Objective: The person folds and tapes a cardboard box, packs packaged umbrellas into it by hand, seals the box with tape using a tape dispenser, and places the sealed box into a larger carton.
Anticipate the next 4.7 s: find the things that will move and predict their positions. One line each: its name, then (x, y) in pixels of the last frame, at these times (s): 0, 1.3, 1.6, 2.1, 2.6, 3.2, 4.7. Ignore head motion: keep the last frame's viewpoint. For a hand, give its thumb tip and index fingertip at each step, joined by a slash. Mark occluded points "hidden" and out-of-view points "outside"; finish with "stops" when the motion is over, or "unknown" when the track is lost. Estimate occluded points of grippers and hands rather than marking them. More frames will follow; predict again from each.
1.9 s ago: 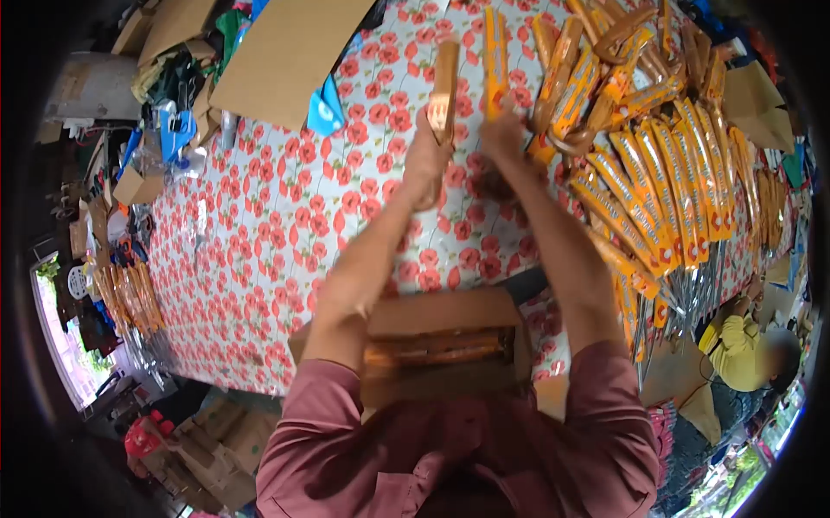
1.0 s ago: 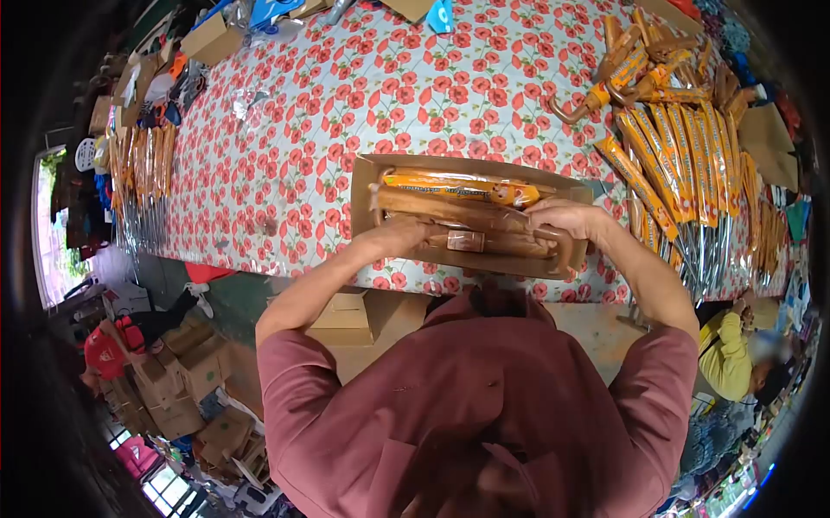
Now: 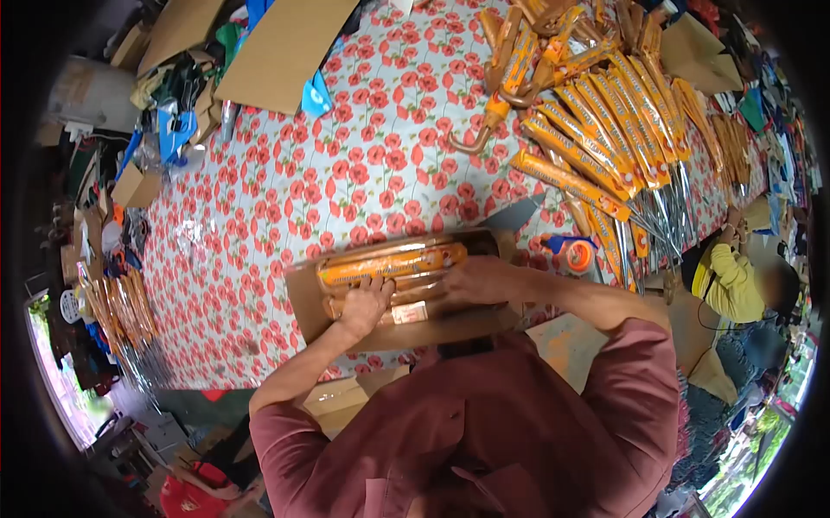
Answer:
umbrella in orange sleeve: (502, 52) (401, 122) (388, 310) (418, 313) stops
umbrella in orange sleeve: (547, 62) (607, 42) (475, 53) (368, 309) (379, 302) (394, 257) (367, 270)
umbrella in orange sleeve: (498, 106) (498, 106) (498, 106) (498, 106) (498, 106) (498, 106) (503, 68)
left hand: (383, 299)/(384, 290) (368, 181)/(367, 160) (346, 337)/(353, 312) (353, 351)/(353, 342) (407, 296)/(408, 281) (410, 261)/(418, 243) (491, 121)/(481, 113)
right hand: (460, 293)/(457, 291) (608, 133)/(622, 108) (591, 191)/(582, 138) (518, 294)/(483, 278) (461, 273)/(450, 255) (530, 92)/(528, 90) (594, 128)/(594, 119)

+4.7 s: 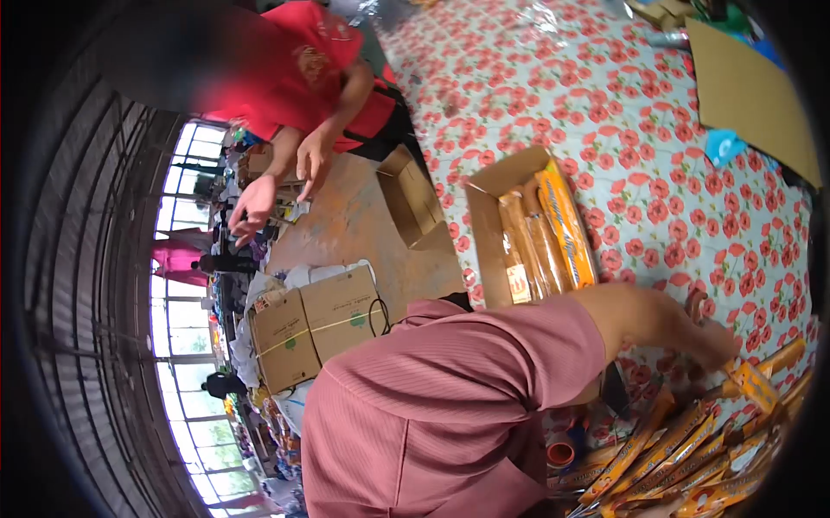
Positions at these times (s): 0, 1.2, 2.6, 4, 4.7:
long cardboard box: (534, 246) (534, 246) (534, 246) (534, 246) (515, 278)
umbrella in orange sleeve: (752, 385) (491, 310) (497, 298) (474, 301) (474, 301)
umbrella in orange sleeve: hidden (701, 485) (514, 282) (427, 272) (427, 272)
left hand: (707, 367)/(716, 354) (486, 253)/(514, 260) (519, 259)/(541, 257) (479, 161)/(499, 140) (462, 253)/(501, 210)
right hand: (674, 481)/(683, 481) outside (522, 384)/(530, 371) (597, 415)/(609, 407) (550, 359)/(597, 340)

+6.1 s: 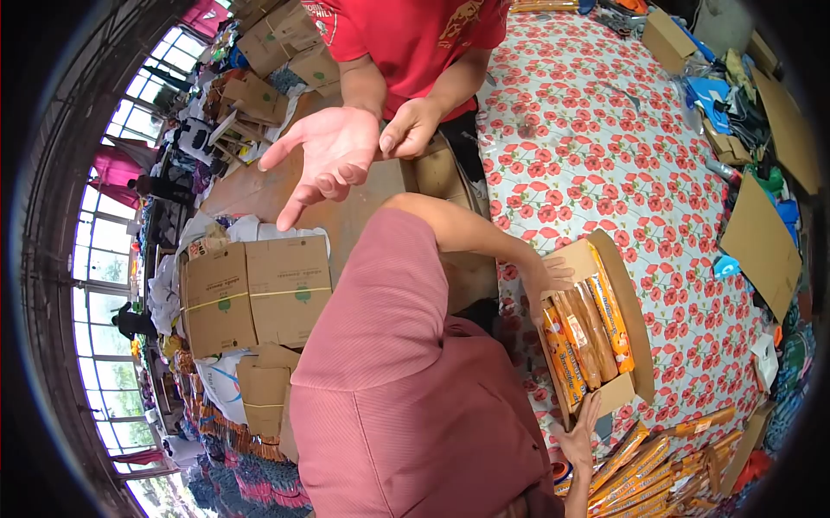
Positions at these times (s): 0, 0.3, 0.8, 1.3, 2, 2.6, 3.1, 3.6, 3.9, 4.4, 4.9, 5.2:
long cardboard box: (590, 334) (593, 332) (588, 328) (595, 337) (564, 339) (561, 336) (559, 346) stops
left hand: (526, 326)/(570, 285) (535, 315)/(581, 285) (572, 300)/(595, 264) (573, 299)/(602, 269) (530, 332)/(558, 334) (536, 355)/(565, 353) (535, 382)/(562, 370) (534, 381)/(559, 369) (528, 361)/(552, 350) (539, 347)/(561, 330) stops
right hand: (553, 425)/(594, 393) (577, 413)/(620, 387) (585, 396)/(626, 377) (680, 373)/(691, 366) (600, 314)/(612, 303) (610, 294)/(596, 290) (602, 358)/(610, 345) (587, 368)/(614, 364) (585, 366)/(613, 364) (617, 431)/(619, 428) (625, 444)/(634, 442) (557, 467)/(569, 463)

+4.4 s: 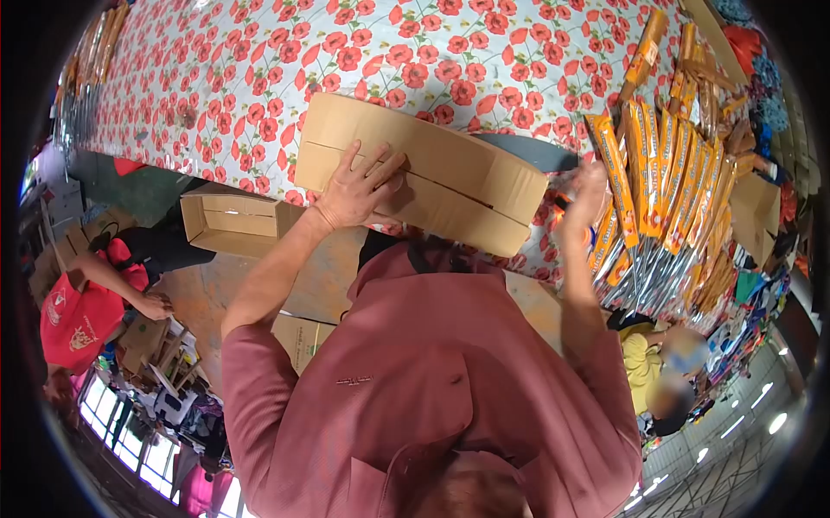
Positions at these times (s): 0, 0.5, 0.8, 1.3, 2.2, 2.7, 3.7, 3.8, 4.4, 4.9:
long cardboard box: (421, 175) (425, 175) (424, 176) (403, 174) (396, 172) (401, 176) (410, 178) (411, 171) (436, 184) (443, 187)
blue and orange tape dispenser: (575, 231) (575, 231) (566, 228) (479, 97) (268, 120) (293, 124) (495, 211) (487, 202) (509, 218) (535, 217)
left hand: (396, 217)/(389, 181) (397, 218)/(394, 177) (390, 216)/(390, 177) (387, 218)/(386, 183) (385, 223)/(385, 181) (393, 214)/(394, 179) (389, 222)/(394, 177) (390, 220)/(390, 182) (434, 218)/(467, 153) (452, 222)/(486, 186)
right hand: (575, 164)/(574, 155) (598, 169)/(605, 153) (576, 232)/(581, 215) (490, 110)/(503, 92) (236, 134)/(244, 120) (263, 142)/(268, 136) (510, 258)/(494, 234) (507, 244)/(493, 223) (531, 257)/(523, 237) (549, 253)/(547, 245)

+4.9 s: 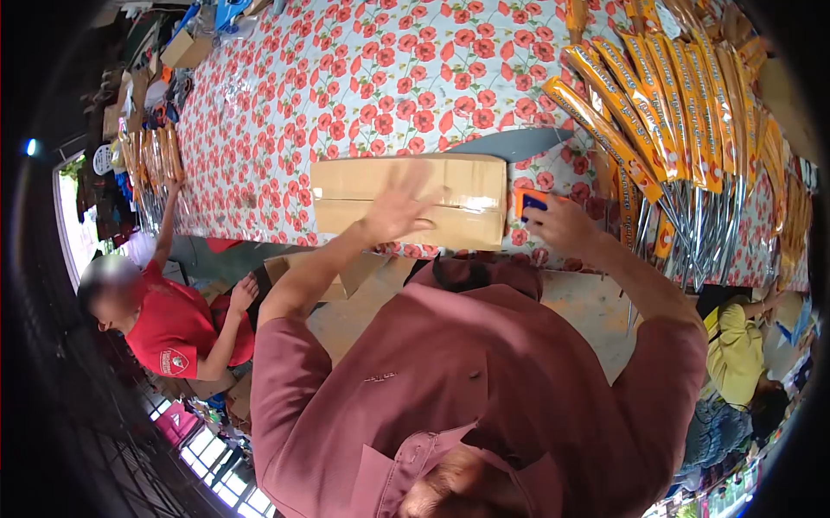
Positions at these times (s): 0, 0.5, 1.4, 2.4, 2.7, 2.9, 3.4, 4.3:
long cardboard box: (410, 202) (403, 204) (403, 229) (381, 239) (348, 274) (312, 310) (300, 290) (306, 275)
blue and orange tape dispenser: (534, 206) (578, 191) stops
left hand: (432, 230)/(447, 190) (425, 210)/(414, 174) (318, 215)/(303, 210) (309, 240)/(302, 230) (285, 260)/(287, 246) (279, 285)/(286, 279) (280, 277)/(279, 273) (304, 288)/(286, 267)
right hand: (541, 235)/(535, 227) (518, 185)/(524, 164) (496, 208)/(485, 206) (483, 230)/(479, 226) (443, 276)/(442, 257) (336, 331)/(349, 306) (306, 288)/(319, 276) (332, 288)/(335, 260)

